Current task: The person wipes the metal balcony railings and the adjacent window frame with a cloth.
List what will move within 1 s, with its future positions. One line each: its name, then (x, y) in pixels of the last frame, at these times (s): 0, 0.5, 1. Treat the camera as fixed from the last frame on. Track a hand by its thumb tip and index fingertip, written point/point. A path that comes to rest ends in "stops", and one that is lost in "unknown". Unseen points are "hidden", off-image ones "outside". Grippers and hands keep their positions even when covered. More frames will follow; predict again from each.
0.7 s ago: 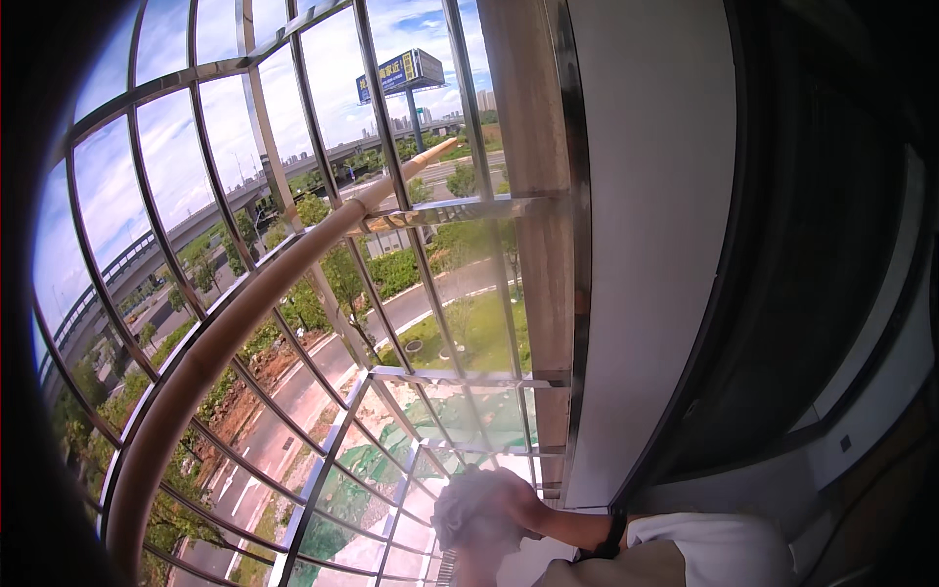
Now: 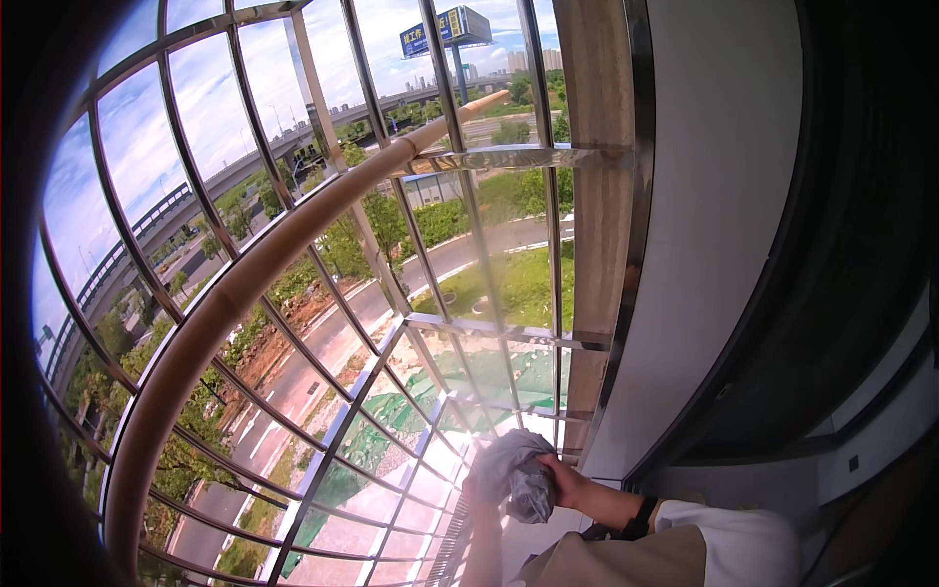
gray cleaning cloth: (516, 473) (521, 477) (571, 467)
left hand: (502, 475)/(496, 460) (499, 474)/(490, 455) (544, 499)/(529, 475)
right hand: (529, 461)/(511, 457) (526, 473)/(518, 456) (593, 443)/(565, 451)

